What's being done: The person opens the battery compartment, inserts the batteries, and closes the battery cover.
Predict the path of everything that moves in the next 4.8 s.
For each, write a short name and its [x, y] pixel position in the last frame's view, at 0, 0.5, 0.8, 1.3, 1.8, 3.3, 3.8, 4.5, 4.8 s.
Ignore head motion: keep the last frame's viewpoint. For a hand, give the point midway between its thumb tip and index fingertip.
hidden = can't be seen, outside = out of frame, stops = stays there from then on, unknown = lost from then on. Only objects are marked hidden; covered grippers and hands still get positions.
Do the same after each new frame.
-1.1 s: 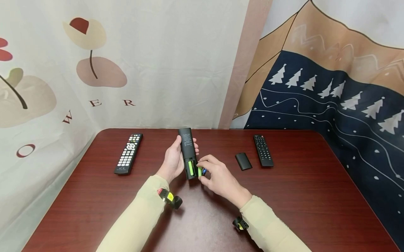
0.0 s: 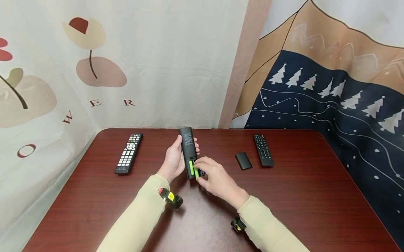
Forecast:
right hand: [189, 173] [190, 173] [190, 172] [190, 171] [191, 172] [195, 171] [195, 172] [203, 169] [208, 168]

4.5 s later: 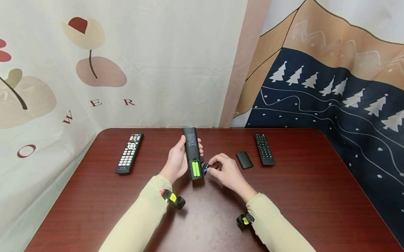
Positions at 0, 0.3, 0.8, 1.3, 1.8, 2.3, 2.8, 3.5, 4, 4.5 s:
right hand: [203, 169] [208, 167] [215, 165] [221, 163] [226, 162] [230, 161] [234, 160] stops

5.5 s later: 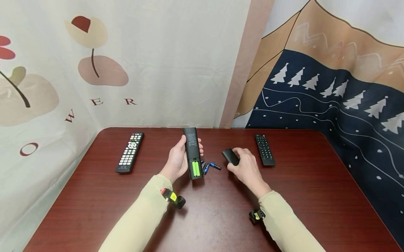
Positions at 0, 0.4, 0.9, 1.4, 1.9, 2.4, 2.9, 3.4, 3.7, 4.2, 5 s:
black battery cover: [231, 157] [225, 158] [219, 159] [214, 161] [208, 165] [203, 167] [201, 168] [199, 167] [199, 167] [198, 167] [196, 166]
right hand: [226, 158] [220, 158] [214, 161] [209, 163] [203, 167] [198, 169] [195, 169] [194, 168] [193, 168] [191, 167] [189, 169]

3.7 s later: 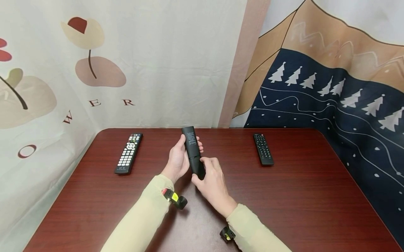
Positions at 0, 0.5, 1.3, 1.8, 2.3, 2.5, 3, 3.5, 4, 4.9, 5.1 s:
long black remote control: [193, 152] [191, 151] [191, 151] [191, 151] [192, 151] [192, 151] [191, 151] [189, 150] [185, 150] [177, 150] [176, 151]
left hand: [186, 136] [185, 135] [183, 135] [184, 135] [187, 136] [186, 135] [186, 134] [184, 136] [180, 136] [172, 136] [171, 136]
right hand: [192, 168] [190, 167] [188, 169] [188, 168] [189, 169] [189, 168] [190, 167] [195, 165] [202, 163] [212, 161] [214, 161]

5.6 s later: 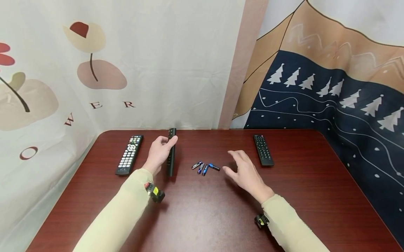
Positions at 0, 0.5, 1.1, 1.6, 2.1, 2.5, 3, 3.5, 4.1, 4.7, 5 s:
long black remote control: [171, 153] [168, 153] [165, 155] stops
left hand: [167, 139] [164, 141] [162, 144] [161, 145] [161, 144] [161, 144] [161, 145] [161, 147] [161, 147] [159, 144] [161, 143]
right hand: [220, 160] [229, 158] [240, 155] [250, 154] [254, 153] [256, 152] [259, 151] stops

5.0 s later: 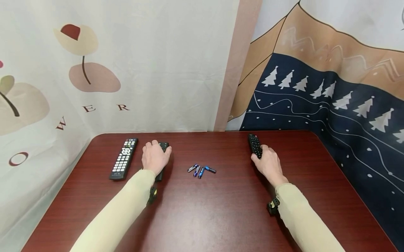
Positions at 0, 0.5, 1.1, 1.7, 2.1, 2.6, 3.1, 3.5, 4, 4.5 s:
short black remote control: [257, 150] [253, 150] [244, 151] [234, 152] [231, 153] [227, 154] [223, 154] stops
left hand: [157, 146] [161, 148] [169, 149] [182, 150] [188, 152] [196, 154] [207, 156] [215, 160] [219, 164] [220, 166]
right hand: [254, 150] [249, 150] [241, 151] [231, 153] [228, 154] [223, 154] [219, 155] [217, 155] [218, 154] [220, 150]

